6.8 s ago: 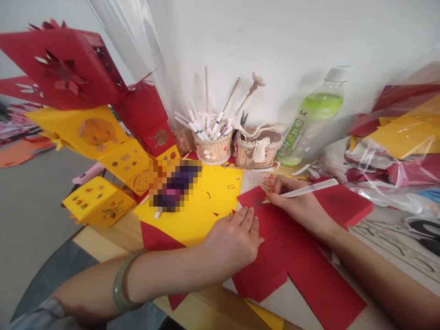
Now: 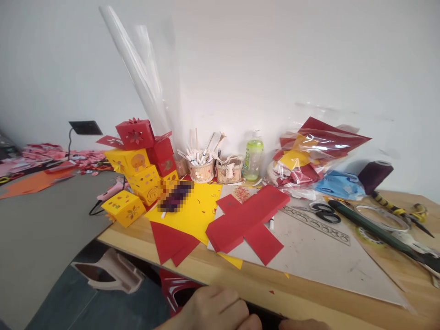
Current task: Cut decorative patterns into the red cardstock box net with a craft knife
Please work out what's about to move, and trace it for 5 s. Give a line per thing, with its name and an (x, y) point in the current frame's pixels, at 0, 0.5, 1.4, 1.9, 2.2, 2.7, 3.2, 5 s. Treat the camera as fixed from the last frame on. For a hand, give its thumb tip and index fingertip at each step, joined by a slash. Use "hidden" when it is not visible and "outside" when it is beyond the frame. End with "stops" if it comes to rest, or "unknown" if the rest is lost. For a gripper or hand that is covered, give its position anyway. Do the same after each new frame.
red cross-shaped cardstock box net: (247, 223) (247, 223) (247, 221) (240, 214) (238, 209) (229, 213) (243, 226) (253, 220)
white craft knife with green tip: hidden hidden (322, 226) (337, 225) (358, 225) (346, 238) hidden hidden
clear stencil ruler: (318, 225) (318, 225) (318, 225) (305, 220) (316, 212) (313, 220) hidden (354, 247)

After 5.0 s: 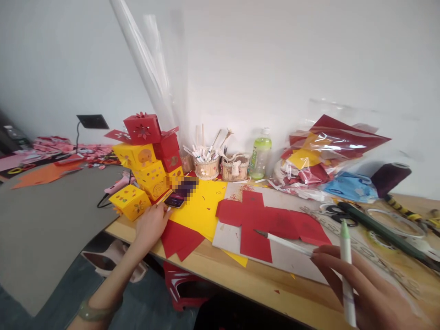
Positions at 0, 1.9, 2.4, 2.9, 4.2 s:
left hand: (171, 209)/(166, 211) outside unknown

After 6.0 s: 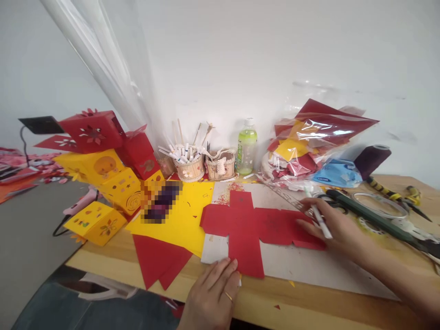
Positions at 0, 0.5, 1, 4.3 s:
red cross-shaped cardstock box net: (249, 225) (251, 226) (251, 200) (157, 183)
white craft knife with green tip: (321, 221) (303, 217) hidden (241, 160)
small white cap: (239, 281) (236, 281) hidden (205, 196)
clear stencil ruler: (287, 196) (276, 207) hidden (233, 209)
left hand: (234, 284)/(241, 274) (229, 285)/(238, 274) (248, 257)/(251, 247) (17, 170)/(26, 162)
right hand: (301, 220)/(302, 208) (292, 224)/(290, 211) unknown

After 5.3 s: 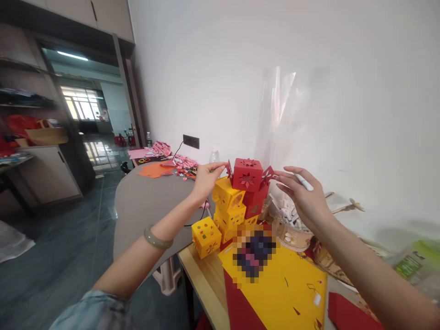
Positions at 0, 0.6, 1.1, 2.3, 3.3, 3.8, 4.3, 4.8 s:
white craft knife with green tip: (302, 182) (288, 178) (284, 175) (293, 176) (278, 165) (270, 169) (269, 170) (256, 163)
red paper box with flower cutouts: (247, 174) (248, 174) (248, 174) (249, 175) (248, 169) (243, 170) (241, 173) (238, 171)
left hand: (225, 167)/(230, 164) (234, 168)/(237, 164) (236, 167)/(240, 162) (231, 161)/(233, 158) (234, 161)/(237, 157) (235, 162)/(234, 154) (224, 163)/(224, 156) (226, 160)/(231, 158)
right hand: (280, 174)/(285, 171) (268, 173)/(271, 168) (263, 173)/(268, 165) (272, 170)/(277, 165) (261, 163)/(264, 158) (258, 162)/(257, 161) (259, 165)/(258, 163) (234, 169)/(252, 154)

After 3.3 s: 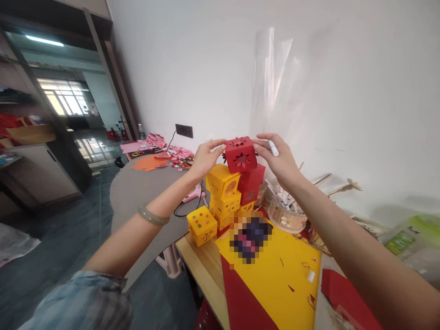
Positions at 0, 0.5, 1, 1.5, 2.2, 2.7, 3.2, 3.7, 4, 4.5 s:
white craft knife with green tip: (272, 147) (263, 152) (263, 153) (248, 147) (250, 147) outside hidden outside outside hidden
clear stencil ruler: (342, 320) (342, 320) (342, 320) (342, 320) (342, 320) (342, 320) outside outside outside outside
red paper box with flower cutouts: (241, 154) (235, 155) (234, 158) (230, 157) (232, 157) (234, 161) stops
left hand: (225, 146)/(229, 141) (226, 148)/(225, 139) (215, 149)/(215, 142) (218, 146)/(223, 144) (216, 147)/(221, 142) (242, 260)/(264, 270) outside outside outside outside
right hand: (253, 146)/(257, 141) (251, 145)/(250, 145) (252, 148)/(250, 146) (225, 155)/(245, 137) (224, 153)/(244, 139) outside/(405, 272) unknown

